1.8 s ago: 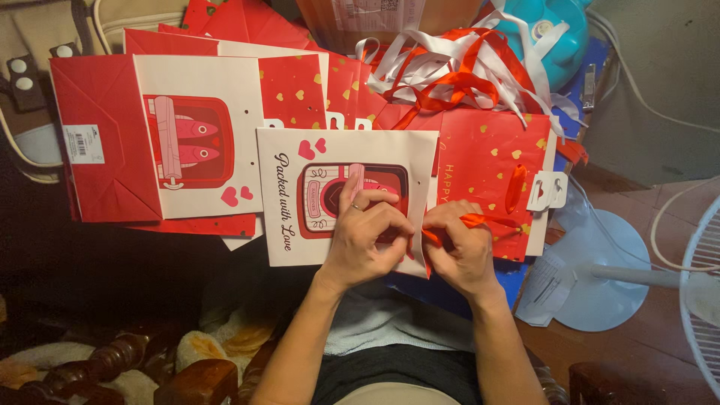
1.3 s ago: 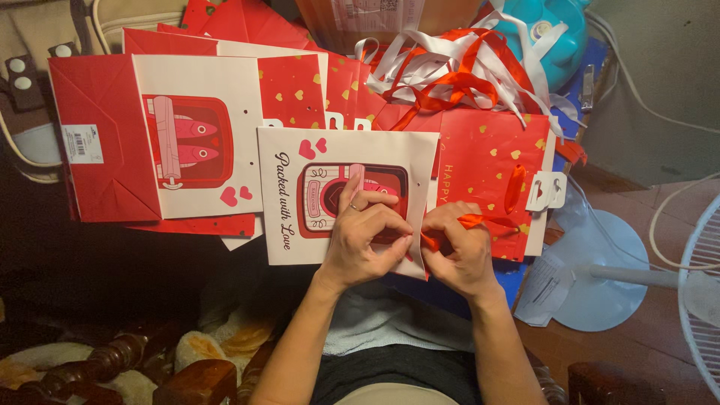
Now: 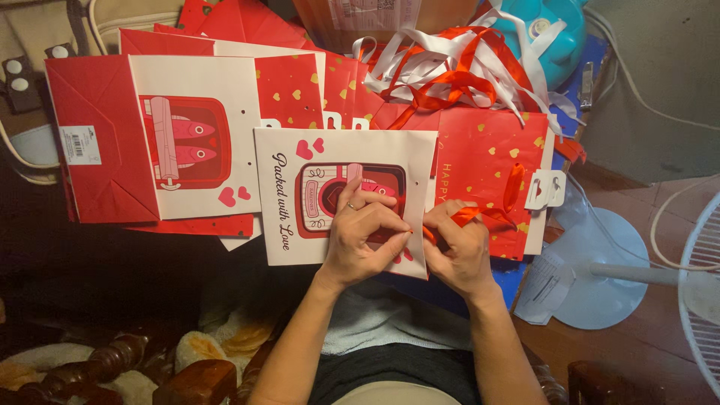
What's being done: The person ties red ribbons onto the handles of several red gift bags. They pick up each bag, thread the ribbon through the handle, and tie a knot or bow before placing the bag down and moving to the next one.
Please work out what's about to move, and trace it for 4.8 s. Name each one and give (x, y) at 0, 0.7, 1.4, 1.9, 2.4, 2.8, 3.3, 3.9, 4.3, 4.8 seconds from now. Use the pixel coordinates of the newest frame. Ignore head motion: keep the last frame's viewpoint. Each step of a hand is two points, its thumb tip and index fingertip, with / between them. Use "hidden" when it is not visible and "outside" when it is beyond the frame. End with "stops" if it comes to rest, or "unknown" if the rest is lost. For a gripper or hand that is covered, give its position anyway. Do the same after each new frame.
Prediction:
white and red "Packed with Love" gift bag: (345, 200) (346, 201) (347, 201) (346, 201) (350, 205) (335, 235) (368, 201) (366, 202) (360, 199) (360, 198)
red satin ribbon: (469, 215) (470, 217) (469, 217) (478, 214) (488, 202) (466, 195) (488, 222) (492, 224) (490, 219) (488, 214)
red satin ribbon: hidden hidden hidden hidden hidden hidden (444, 200) (440, 192) (424, 206) (420, 230)
left hand: (407, 236)/(400, 231) (403, 241)/(398, 236) (406, 244)/(398, 240) (418, 247)/(405, 208) (410, 280)/(426, 234) (416, 326)/(429, 320) (437, 217)/(423, 185) (443, 204)/(427, 207) (429, 225)/(408, 220) (432, 216)/(423, 211)
right hand: (422, 237)/(423, 223) (424, 238)/(424, 225) (428, 239)/(426, 226) (438, 229)/(434, 220) (463, 215)/(495, 187) (424, 244)/(435, 218) (443, 240)/(442, 253) (463, 222)/(457, 252) (461, 211)/(448, 207) (441, 216)/(455, 186)

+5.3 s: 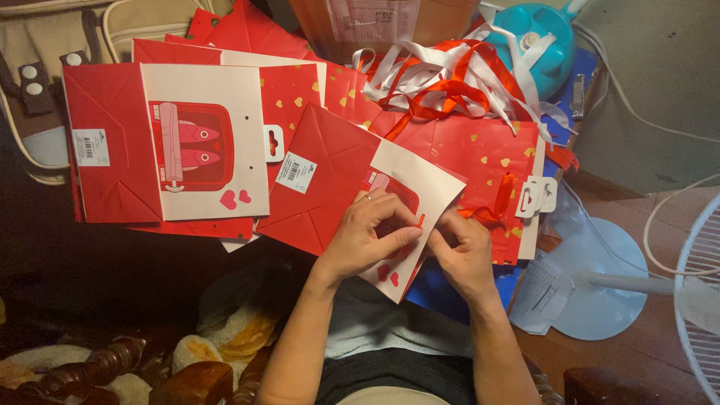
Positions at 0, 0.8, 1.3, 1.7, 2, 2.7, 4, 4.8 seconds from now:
red satin ribbon: (417, 224) (417, 231) (402, 226) (404, 240) (401, 228) (401, 237) stops
left hand: (419, 235)/(409, 231) (418, 230)/(411, 225) (399, 221)/(394, 215) (418, 206)/(416, 199) (407, 197)/(406, 192) (419, 208)/(417, 196) (421, 210)/(414, 204) (418, 214)/(413, 208)
right hand: (427, 229)/(425, 224) (448, 236)/(443, 230) (431, 227)/(431, 217) (433, 222)/(432, 213) (433, 217)/(431, 210) (433, 218)/(432, 211) (434, 221)/(436, 213) (435, 225)/(438, 217)

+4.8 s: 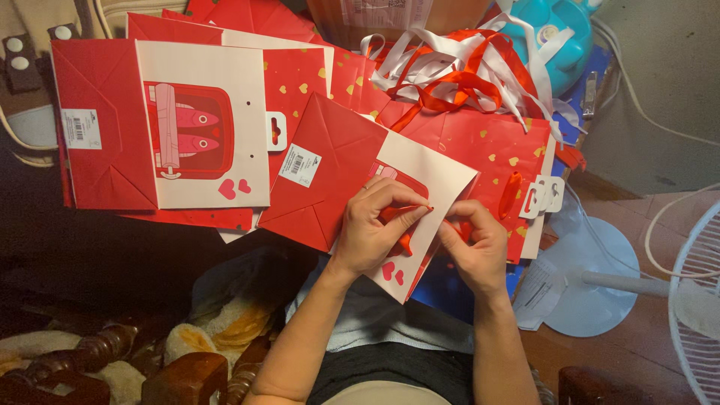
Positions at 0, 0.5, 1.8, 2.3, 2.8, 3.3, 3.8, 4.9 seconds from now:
red satin ribbon: (403, 233) (405, 236) (405, 236) (403, 208) (401, 213) (403, 212) (403, 211) (404, 231)
left hand: (425, 213)/(421, 207) (421, 207)/(420, 191) (430, 207)/(425, 198) (432, 205)/(423, 186) (432, 208)/(423, 195) (432, 211)/(425, 199) (430, 207)/(421, 203) (411, 191)/(409, 186)
right hand: (440, 224)/(443, 215) (440, 219)/(442, 214) (441, 215)/(440, 211) (444, 213)/(445, 208) stops

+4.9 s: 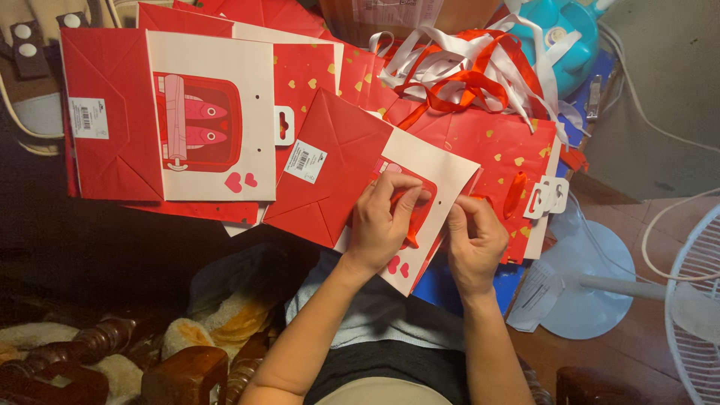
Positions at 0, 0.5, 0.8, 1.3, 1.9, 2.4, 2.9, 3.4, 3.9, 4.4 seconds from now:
white and red "Packed with Love" gift bag: (369, 189) (363, 188) (360, 184) (361, 174) (363, 171) stops
red satin ribbon: (411, 227) (376, 177) (366, 167) (369, 149) (370, 148) (369, 143) (371, 147) (405, 211) (410, 215) (419, 210)
left hand: (418, 188)/(416, 183) (430, 256)/(430, 239) (423, 236)/(413, 230) (425, 208)/(416, 200) (432, 216)/(415, 207) (431, 213)/(408, 205) (430, 214)/(406, 204) stops
right hand: (449, 205)/(447, 202) (451, 207)/(449, 196) (451, 208)/(451, 192) (437, 224)/(437, 197) (436, 214)/(435, 204) (437, 212)/(438, 204) (435, 214)/(435, 203) (443, 212)/(454, 197) (448, 206)/(462, 194) (444, 208)/(452, 200)

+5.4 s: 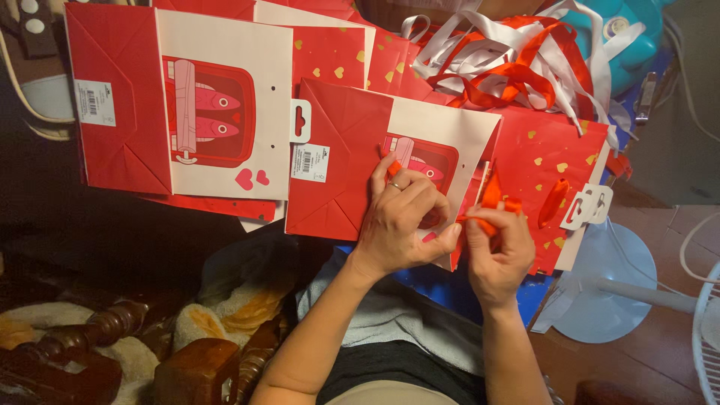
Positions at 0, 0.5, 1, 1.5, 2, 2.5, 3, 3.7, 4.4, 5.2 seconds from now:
red satin ribbon: (478, 223) (476, 235) (484, 245) (512, 238) (479, 236) (483, 236) (483, 229) (489, 209) (491, 209) (491, 216)
left hand: (455, 229)/(437, 219) (458, 230)/(439, 219) (457, 231)/(438, 220) (455, 230)/(438, 222) (458, 232)/(439, 219) (443, 222)/(449, 214) (443, 220)/(446, 214) (437, 224)/(440, 225) stops
right hand: (468, 217)/(474, 211) (457, 225)/(465, 212) (459, 226)/(470, 208) (482, 217)/(495, 205) (462, 228)/(470, 218) (466, 224)/(480, 202) (460, 223)/(489, 192) (458, 229)/(465, 223) (460, 226)/(473, 226) (470, 226)/(472, 217)

